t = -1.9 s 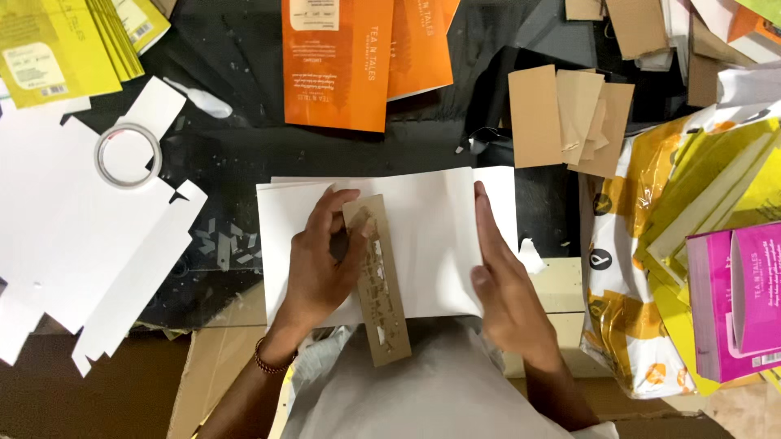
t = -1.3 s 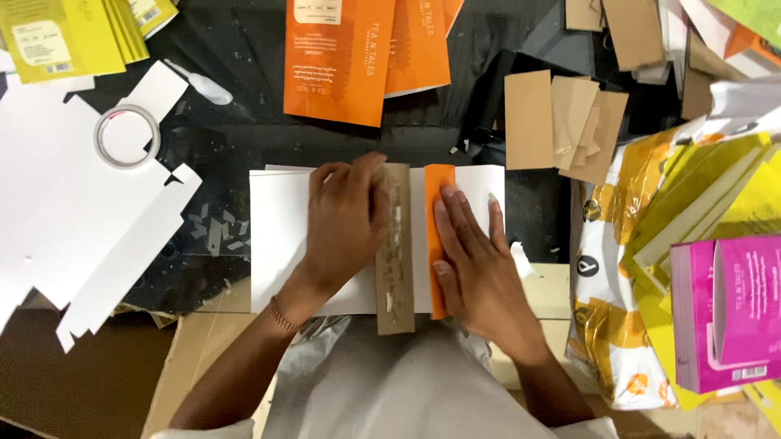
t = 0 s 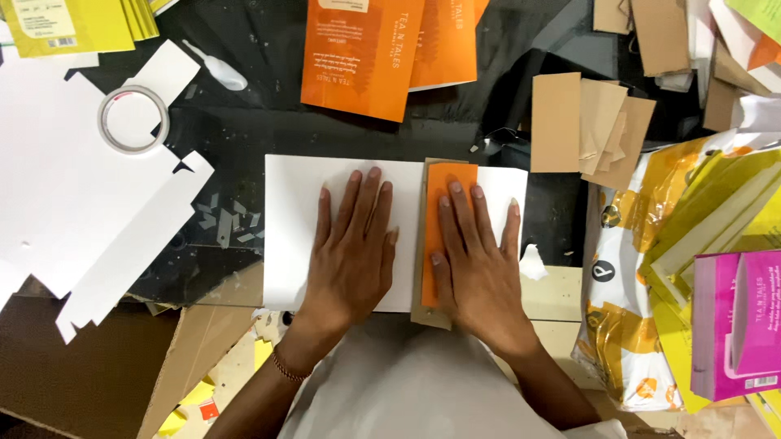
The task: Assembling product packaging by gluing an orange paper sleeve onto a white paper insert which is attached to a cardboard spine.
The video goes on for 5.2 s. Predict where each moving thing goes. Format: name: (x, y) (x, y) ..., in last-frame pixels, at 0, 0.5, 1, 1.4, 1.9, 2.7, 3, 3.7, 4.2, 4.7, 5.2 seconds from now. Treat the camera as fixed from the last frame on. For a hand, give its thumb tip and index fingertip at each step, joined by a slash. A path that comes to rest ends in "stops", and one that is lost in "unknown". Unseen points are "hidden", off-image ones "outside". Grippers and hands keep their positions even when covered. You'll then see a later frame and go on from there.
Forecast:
left hand: (391, 229)/(389, 183) (424, 256)/(432, 214) (449, 289)/(430, 211) (446, 331)/(422, 223) (459, 324)/(420, 237) (450, 320)/(426, 210) (447, 321)/(421, 213) (449, 316)/(428, 206) (445, 317)/(426, 204) (444, 317)/(435, 214) (440, 316)/(431, 211)
right hand: (435, 249)/(438, 197) (433, 247)/(436, 196) (445, 269)/(449, 198) (446, 268)/(459, 188) (447, 269)/(458, 191) (450, 268)/(463, 190) (448, 265)/(457, 190) (448, 265)/(453, 191) (448, 265)/(450, 193) (449, 266)/(438, 215) (447, 253)/(446, 190)

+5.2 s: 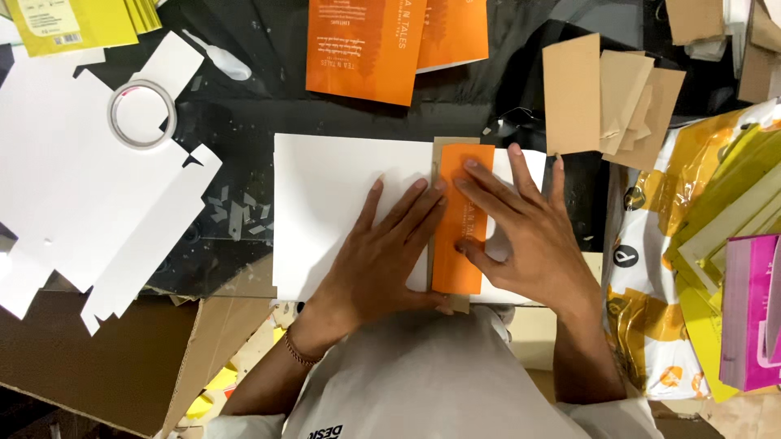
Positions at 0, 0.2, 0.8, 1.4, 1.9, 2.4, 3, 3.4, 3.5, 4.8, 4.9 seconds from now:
small white glue bottle: (227, 62) (227, 62) (227, 62) (227, 62) (219, 45) (362, 241) (384, 263) (388, 267) (388, 265) (390, 194) (390, 188)
left hand: (454, 304)/(444, 197) (451, 304)/(443, 197) (451, 302)/(445, 200) (303, 214)/(282, 157) (236, 61)/(217, 73) (374, 253)/(366, 226) (416, 270)/(403, 255) (419, 271)/(406, 262) (419, 269)/(405, 261) (416, 192)/(407, 185) (419, 187)/(408, 179)
right hand: (461, 240)/(459, 175) (461, 241)/(459, 176) (460, 241)/(457, 182) (455, 267)/(457, 193) (456, 264)/(458, 225) (458, 265)/(465, 224) (459, 266)/(458, 241) (458, 268)/(460, 242) (459, 268)/(460, 242) (460, 267)/(467, 238) (462, 266)/(467, 238)

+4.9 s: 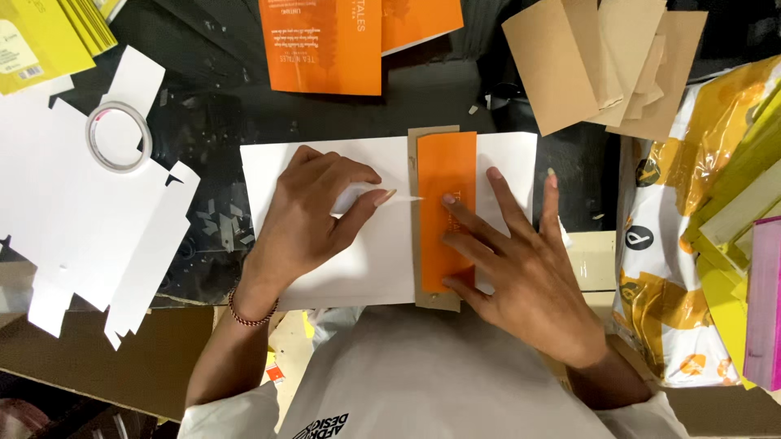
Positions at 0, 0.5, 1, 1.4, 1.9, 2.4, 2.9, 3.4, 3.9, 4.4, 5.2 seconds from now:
orange paper sleeve with white inside: (361, 221) (363, 222) (364, 226) (360, 225) (357, 226) (358, 223) (363, 223) (335, 218) (330, 223) (384, 232) (387, 215)
small white glue bottle: (355, 198) (354, 160) (350, 153) (331, 184) (201, 136) (223, 139) stops
left hand: (387, 193)/(374, 184) (385, 153)/(372, 147) (380, 143)/(367, 140) (343, 176)/(346, 165) (204, 143)/(188, 133) (232, 149)/(216, 135) (204, 213)/(188, 187) (213, 244)/(213, 217) (221, 273)/(207, 210) (362, 272)/(361, 191) (397, 229)/(390, 171)
right hand: (447, 269)/(449, 240) (450, 271)/(451, 241) (447, 282)/(449, 223) (441, 280)/(451, 214) (434, 281)/(445, 216) (433, 275)/(441, 210) (442, 278)/(440, 210) (428, 280)/(433, 209) (421, 277)/(418, 207) (422, 276)/(421, 203) (427, 275)/(426, 208)

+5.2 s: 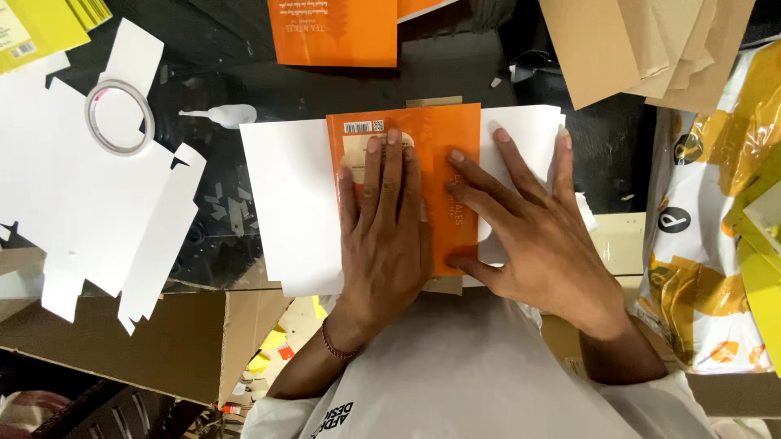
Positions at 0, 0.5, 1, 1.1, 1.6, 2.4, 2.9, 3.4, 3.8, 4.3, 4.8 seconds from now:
left hand: (418, 209)/(411, 147) (420, 207)/(409, 148) (422, 211)/(409, 149) (421, 209)/(411, 149) (419, 194)/(408, 144) (411, 151)/(423, 103) (410, 153)/(424, 103) (416, 149)/(424, 104) (415, 156)/(423, 119) (421, 218)/(427, 183) (415, 275)/(428, 241)

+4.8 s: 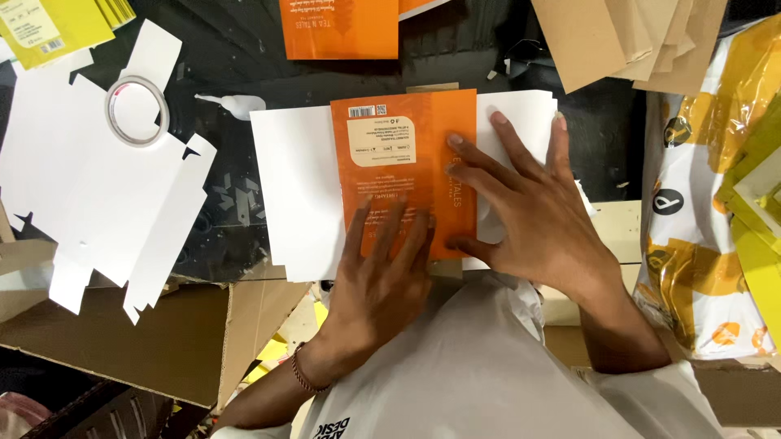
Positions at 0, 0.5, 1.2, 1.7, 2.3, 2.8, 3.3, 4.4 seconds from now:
left hand: (415, 252)/(428, 219) (409, 250)/(425, 232) (421, 127)/(429, 109) (405, 128)/(410, 91) (391, 239)/(358, 195) (449, 278)/(435, 245) (448, 244)/(438, 189) (420, 102)/(406, 99)
right hand: (453, 242)/(452, 171) (453, 244)/(448, 170) (454, 233)/(453, 162) (454, 241)/(451, 171) (464, 205)/(468, 172) (457, 207)/(461, 180) (465, 204)/(463, 184) (461, 249)/(485, 236)

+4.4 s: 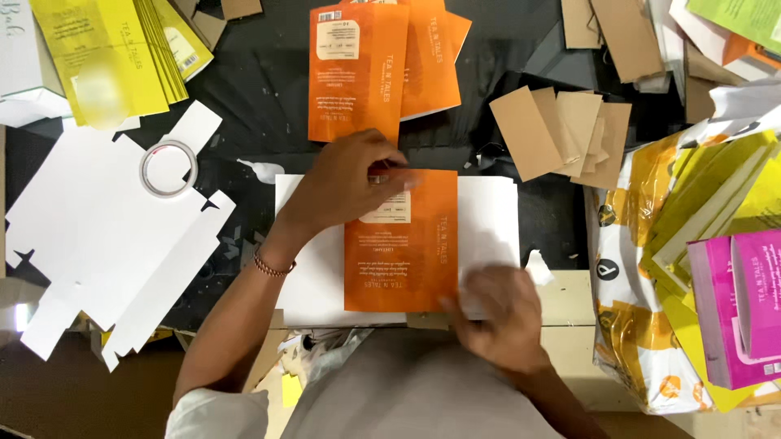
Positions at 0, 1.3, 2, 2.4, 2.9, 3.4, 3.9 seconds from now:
orange paper sleeve with white inside: (400, 240) hidden (350, 39) stops
right hand: (445, 297)/(465, 286) (506, 243)/(510, 229) (472, 246)/(490, 182) (496, 203)/(508, 184) (506, 182)/(504, 175) (504, 239)/(536, 271) (503, 210)/(522, 210)

